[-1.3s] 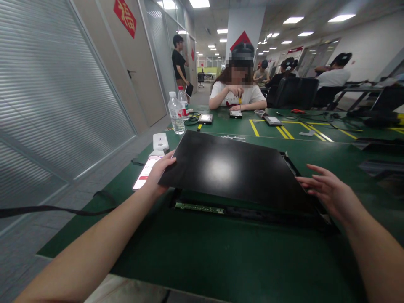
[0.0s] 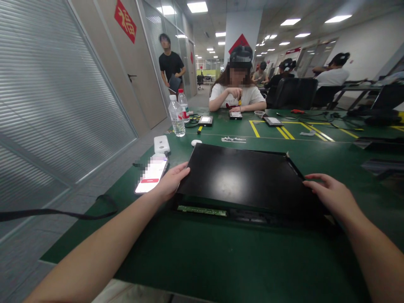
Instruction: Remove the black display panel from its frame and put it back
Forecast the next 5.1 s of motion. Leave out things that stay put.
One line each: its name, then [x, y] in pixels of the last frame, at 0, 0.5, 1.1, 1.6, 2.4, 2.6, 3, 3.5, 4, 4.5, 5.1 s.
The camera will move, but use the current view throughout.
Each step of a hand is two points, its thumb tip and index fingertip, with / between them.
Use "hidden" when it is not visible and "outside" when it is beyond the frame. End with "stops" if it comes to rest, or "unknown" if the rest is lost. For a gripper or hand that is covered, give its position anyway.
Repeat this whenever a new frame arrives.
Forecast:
left hand: [194, 171]/[197, 162] [191, 170]/[194, 164] [194, 170]/[195, 165] [194, 169]/[195, 164] [191, 169]/[192, 162] [190, 172]/[192, 167] [189, 176]/[193, 173] [189, 177]/[194, 175] [189, 177]/[194, 174] [191, 178]/[193, 174] [192, 180]/[192, 175]

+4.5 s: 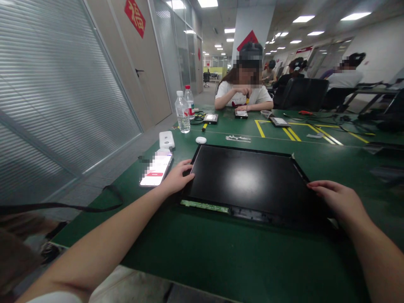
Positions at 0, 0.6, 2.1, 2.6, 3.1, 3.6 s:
left hand: [194, 174]/[196, 170] [195, 176]/[196, 172] [189, 172]/[195, 169] [191, 167]/[195, 159] [190, 166]/[189, 158] [195, 166]/[191, 157]

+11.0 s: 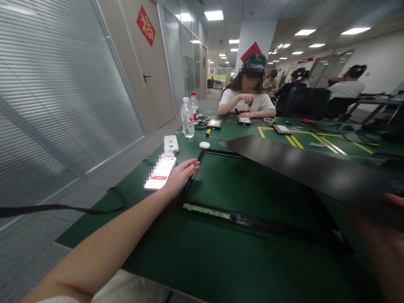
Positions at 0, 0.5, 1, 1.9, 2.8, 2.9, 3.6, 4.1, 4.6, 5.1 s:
black display panel: hidden [283, 178] [249, 175] [245, 178] stops
left hand: [194, 165]/[198, 161] [190, 162]/[202, 161] [179, 158]/[185, 153] [196, 168]/[201, 158] [200, 171]/[204, 161] stops

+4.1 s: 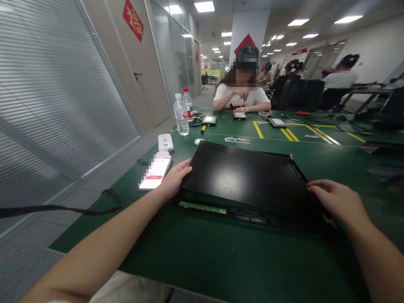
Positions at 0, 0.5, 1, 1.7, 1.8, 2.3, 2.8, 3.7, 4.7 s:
left hand: [195, 170]/[198, 159] [194, 169]/[198, 159] [195, 170]/[198, 159] [196, 170]/[197, 160] [196, 171]/[195, 161] [196, 170]/[194, 162] [195, 167]/[195, 159] [196, 177]/[196, 172] [197, 178]/[194, 170]

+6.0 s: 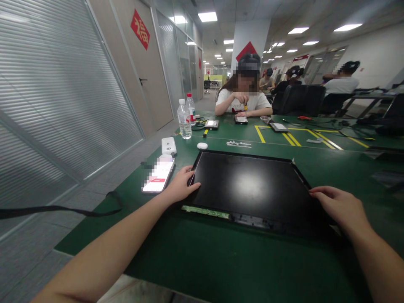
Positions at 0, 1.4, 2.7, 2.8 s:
left hand: [200, 184]/[199, 175] [192, 172]/[192, 164] [199, 170]/[199, 163] [199, 171]/[198, 162]

